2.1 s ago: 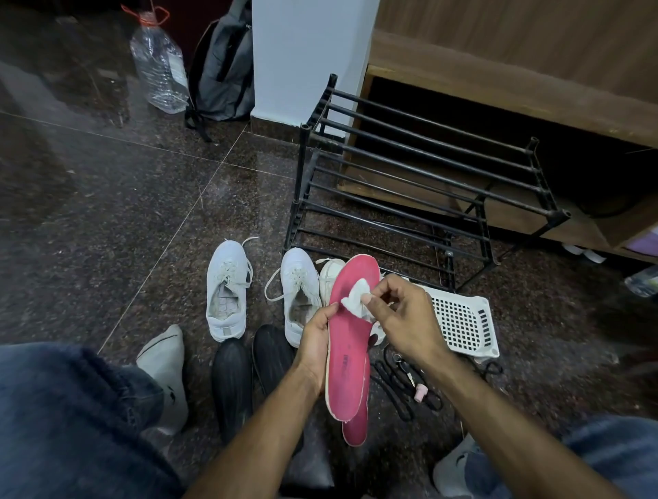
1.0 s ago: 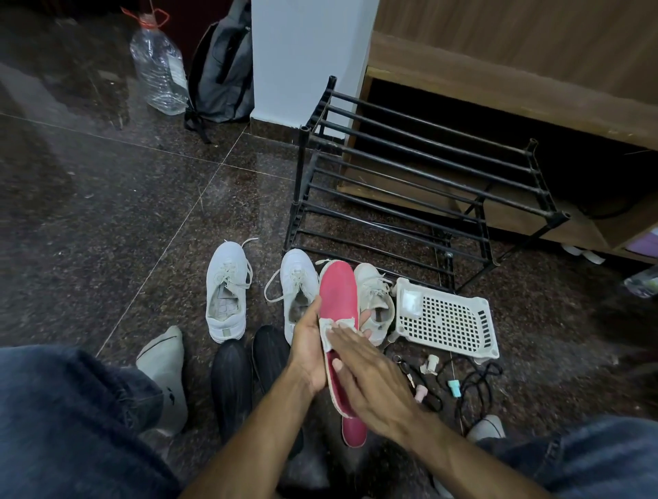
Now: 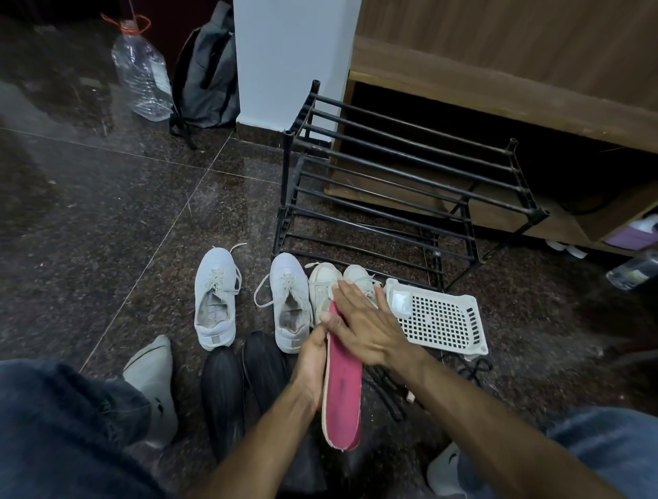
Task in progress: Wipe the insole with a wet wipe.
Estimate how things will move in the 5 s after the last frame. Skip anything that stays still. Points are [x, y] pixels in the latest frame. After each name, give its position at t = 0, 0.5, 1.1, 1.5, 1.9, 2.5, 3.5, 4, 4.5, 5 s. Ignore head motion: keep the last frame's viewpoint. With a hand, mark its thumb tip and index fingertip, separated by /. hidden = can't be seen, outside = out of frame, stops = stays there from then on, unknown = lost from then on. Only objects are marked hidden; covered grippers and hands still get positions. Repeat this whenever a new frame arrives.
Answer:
pink insole: [343, 370] [338, 363] [336, 361] [341, 373] [350, 366] [325, 352] [328, 339] [332, 341] [329, 329] [311, 318]
white wet wipe: [337, 299] [348, 289] [352, 287] [339, 295] [352, 293] [333, 326] [331, 309] [342, 300] [327, 319] [301, 351]
left hand: [335, 317]/[362, 320] [336, 315]/[362, 322] [325, 310]/[349, 312] [333, 309]/[356, 317] [329, 312]/[355, 314] [301, 298]/[329, 302] [322, 308]/[346, 313] [330, 308]/[355, 318] [323, 300]/[351, 309] [300, 294]/[331, 304]
right hand: [324, 315]/[335, 280] [338, 311]/[347, 274] [363, 300]/[351, 276] [349, 310]/[348, 305] [355, 293]/[354, 293] [334, 331]/[334, 329] [335, 310]/[330, 308] [347, 301]/[345, 307] [333, 319]/[327, 311] [307, 352]/[300, 352]

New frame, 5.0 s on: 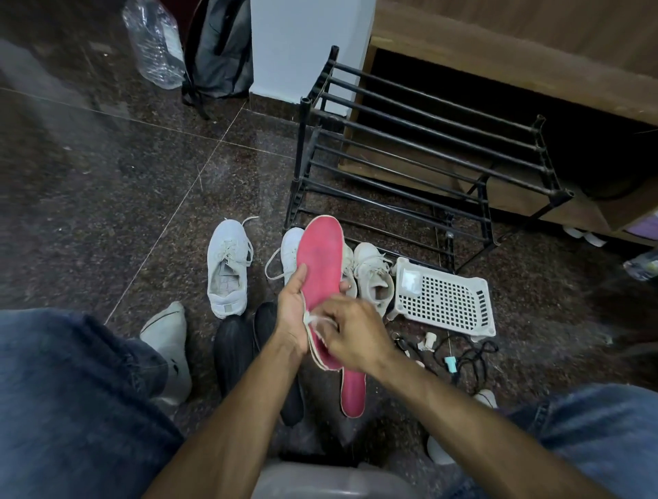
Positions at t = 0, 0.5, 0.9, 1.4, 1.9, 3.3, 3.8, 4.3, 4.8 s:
pink insole: [322, 290] [321, 279] [336, 285] [343, 291] [331, 304] [343, 336] [346, 334] [334, 330] [305, 314]
white wet wipe: [311, 320] [319, 309] [339, 280] [346, 269] [330, 310] [354, 259] [360, 274] [321, 318] [320, 359]
left hand: [312, 266]/[343, 277] [312, 273]/[349, 285] [331, 283]/[360, 283] [337, 289]/[360, 290] [325, 281]/[355, 285] [327, 279]/[356, 289] [328, 279]/[354, 292] [312, 275]/[342, 287] [274, 275]/[306, 283]
right hand: [318, 321]/[310, 322] [320, 308]/[316, 308] [346, 276]/[339, 272] [354, 270]/[343, 264] [335, 305]/[328, 302] [360, 259]/[357, 257] [362, 271]/[360, 278] [328, 315]/[321, 318] [313, 357]/[313, 352]

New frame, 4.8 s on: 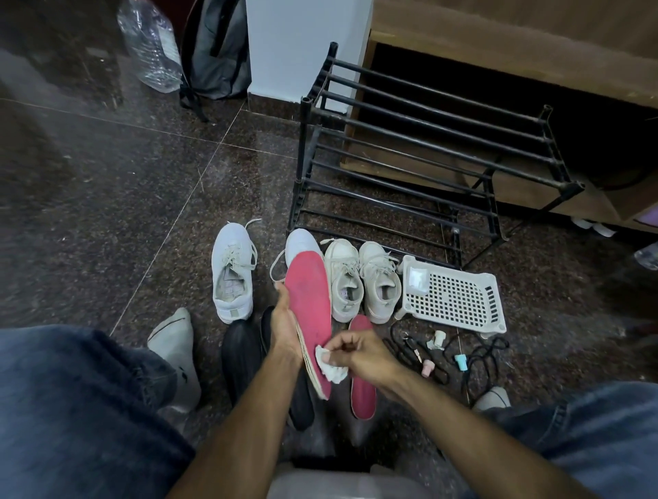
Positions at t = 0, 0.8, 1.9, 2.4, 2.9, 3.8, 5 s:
pink insole: [313, 319] [318, 317] [324, 373] [324, 396] stops
pink insole: [363, 385] [363, 385] [363, 338] [368, 327] [340, 332] [353, 326] [353, 309]
white wet wipe: [330, 365] [317, 395] [368, 397] [372, 370] [360, 352] [343, 308] [334, 321]
left hand: [281, 281]/[313, 288] [315, 325]/[321, 325] [322, 394]/[323, 385] [320, 351]/[319, 353] [315, 309]/[346, 322] [341, 301]/[362, 312] [332, 292]/[362, 305]
right hand: [323, 363]/[323, 359] [322, 391]/[319, 391] [365, 393]/[368, 392] [362, 365]/[369, 366] [350, 343]/[352, 345] [351, 308]/[343, 312] [344, 327]/[337, 332]

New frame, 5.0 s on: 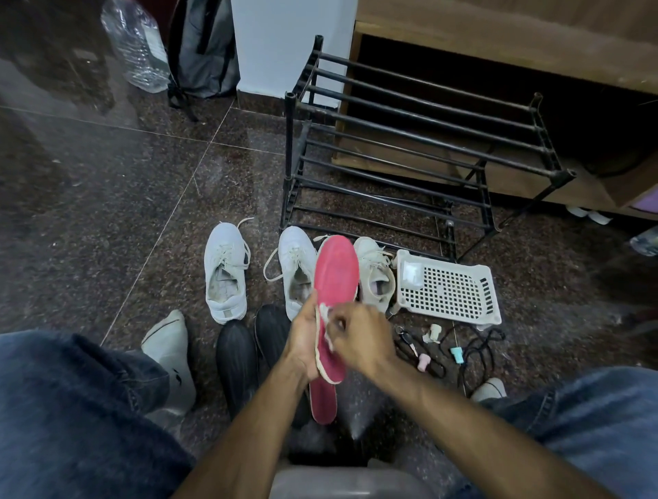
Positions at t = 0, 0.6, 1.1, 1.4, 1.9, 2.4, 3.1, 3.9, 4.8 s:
pink insole: [334, 306] [333, 305] [335, 322] [326, 337] [334, 344] [334, 344] [331, 345] [327, 339] [332, 331]
white wet wipe: [325, 317] [328, 319] [338, 286] [325, 317] [332, 297] [329, 308] [344, 273] [328, 301] [339, 292]
left hand: [323, 288]/[353, 300] [323, 286]/[353, 296] [332, 292]/[355, 296] [316, 286]/[345, 289] [332, 294]/[360, 294] [331, 294]/[358, 301] [328, 293]/[358, 302] [322, 293]/[350, 297] [318, 289]/[348, 292]
right hand: [335, 323]/[328, 328] [336, 325]/[330, 330] [344, 288]/[336, 283] [331, 326]/[321, 304] [330, 302]/[330, 303] [328, 312]/[331, 316] [345, 271]/[348, 270] [330, 307]/[328, 297] [342, 294]/[344, 298]

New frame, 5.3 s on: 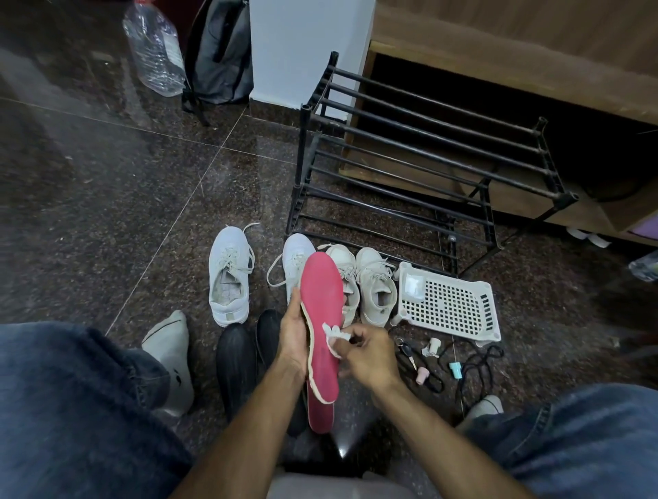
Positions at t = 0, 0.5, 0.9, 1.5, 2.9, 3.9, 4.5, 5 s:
pink insole: [323, 325] [325, 295] [331, 303] [328, 304] [329, 302] [331, 308] [337, 326] [344, 336]
white wet wipe: [335, 337] [326, 309] [327, 313] [323, 313] [326, 310] [329, 314] [341, 331] [353, 288]
left hand: [300, 284]/[341, 298] [321, 301]/[345, 303] [323, 305]/[350, 307] [319, 304]/[347, 306] [323, 303]/[351, 303] [327, 310]/[351, 311] [349, 312]/[354, 310] [341, 323]/[363, 336]
right hand: [331, 339]/[331, 341] [329, 311]/[327, 304] [326, 317]/[325, 313] [320, 319]/[319, 316] [327, 313]/[327, 311] [330, 317]/[330, 316] [339, 338]/[335, 332] [352, 292]/[353, 281]

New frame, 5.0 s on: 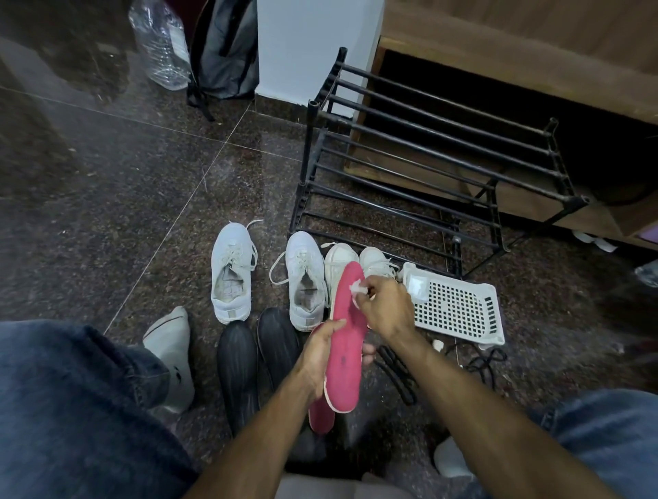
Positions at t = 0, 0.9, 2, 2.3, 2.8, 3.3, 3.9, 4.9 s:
white wet wipe: [358, 289] [378, 290] [371, 311] [363, 313] [368, 302] [390, 289] [362, 340] [386, 292]
left hand: [345, 324]/[367, 338] [362, 334]/[364, 327] [371, 344]/[374, 331] [371, 346]/[372, 323] [372, 349]/[372, 325] [368, 343]/[368, 316] [369, 344]/[365, 322] [362, 361]/[366, 328]
right hand: [357, 292]/[358, 282] [381, 289]/[377, 289] [366, 307]/[365, 307] [361, 308]/[355, 306] [371, 296]/[365, 291] [395, 287]/[391, 282] [363, 337]/[353, 334] [386, 287]/[385, 284]

